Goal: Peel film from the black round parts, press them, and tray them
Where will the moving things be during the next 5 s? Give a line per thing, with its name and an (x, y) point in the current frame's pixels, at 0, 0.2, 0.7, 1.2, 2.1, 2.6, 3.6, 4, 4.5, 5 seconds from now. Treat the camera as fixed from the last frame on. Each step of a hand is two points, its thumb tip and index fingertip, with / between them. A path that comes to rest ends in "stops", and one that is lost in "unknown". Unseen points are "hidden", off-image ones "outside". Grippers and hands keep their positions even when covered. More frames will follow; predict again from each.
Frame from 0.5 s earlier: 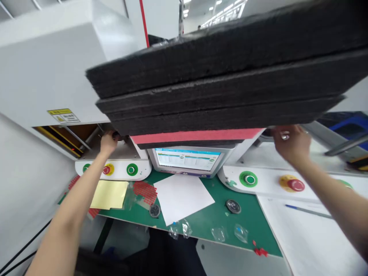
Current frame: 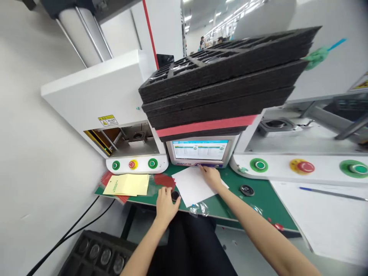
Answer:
black round part: (175, 197) (176, 196) (203, 239) outside outside outside outside outside outside outside
clear film piece: (241, 214) (241, 214) (241, 214) (241, 214) (241, 214) (241, 214) (240, 218) outside outside hidden
left hand: (177, 197)/(173, 190) (178, 198)/(173, 192) (197, 233)/(205, 231) outside outside outside outside outside outside outside
right hand: (198, 169)/(201, 168) (197, 169)/(200, 167) (218, 245)/(216, 234) outside outside outside (244, 216)/(250, 209) outside outside outside

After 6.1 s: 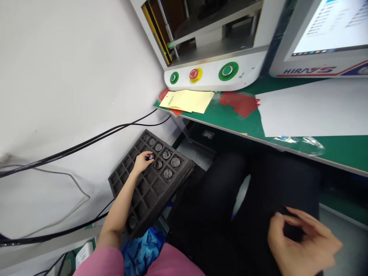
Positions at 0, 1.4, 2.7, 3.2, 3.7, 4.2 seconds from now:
black round part: hidden outside (299, 245) (293, 239) (312, 241) (299, 231)
right hand: (277, 211)/(285, 221) (337, 224)/(344, 223) unknown

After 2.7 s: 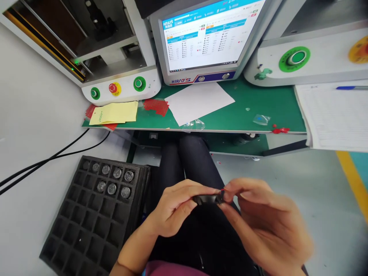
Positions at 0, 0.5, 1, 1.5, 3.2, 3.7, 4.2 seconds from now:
black round part: (208, 199) (208, 196) (225, 201) (213, 190) (202, 198) (197, 194) (146, 196)
clear film with blue tab: (262, 120) (262, 120) (262, 120) (262, 120) (210, 192) (204, 190) (152, 193)
right hand: (226, 204)/(244, 199) (221, 199)/(240, 196) (231, 208)/(272, 203) (231, 208)/(242, 214) (220, 226)/(223, 204) (221, 235)/(222, 228) (188, 191)/(192, 192)

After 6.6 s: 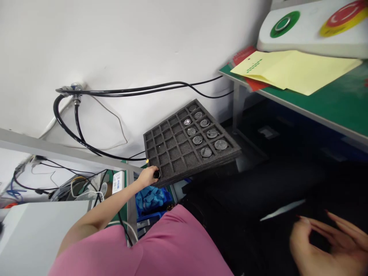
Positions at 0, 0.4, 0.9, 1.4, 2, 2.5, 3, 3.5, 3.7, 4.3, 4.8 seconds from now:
black round part: (156, 174) (191, 157) outside outside hidden hidden hidden hidden hidden outside outside
left hand: (160, 175)/(158, 172) (189, 156)/(193, 160) (318, 217)/(339, 238) outside unknown

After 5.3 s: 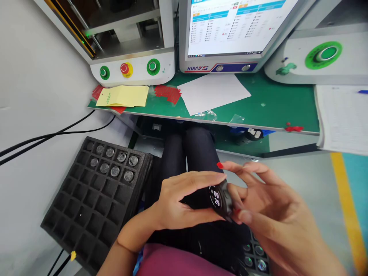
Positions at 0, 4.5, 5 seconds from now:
black round part: (221, 199) (275, 155) (264, 150)
right hand: (234, 209)/(246, 174) (282, 147)/(254, 148) (257, 147)/(267, 150)

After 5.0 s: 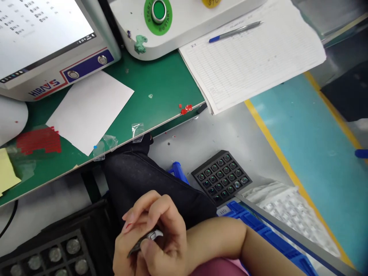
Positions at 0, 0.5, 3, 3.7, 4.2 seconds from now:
black round part: (147, 241) outside hidden hidden hidden
black foam grid tray: (49, 257) (49, 257) outside (86, 261) (87, 260)
right hand: (137, 242)/(148, 239) (141, 268)/(144, 256) (93, 228)/(80, 215) (93, 211)/(94, 193) (92, 198)/(89, 190)

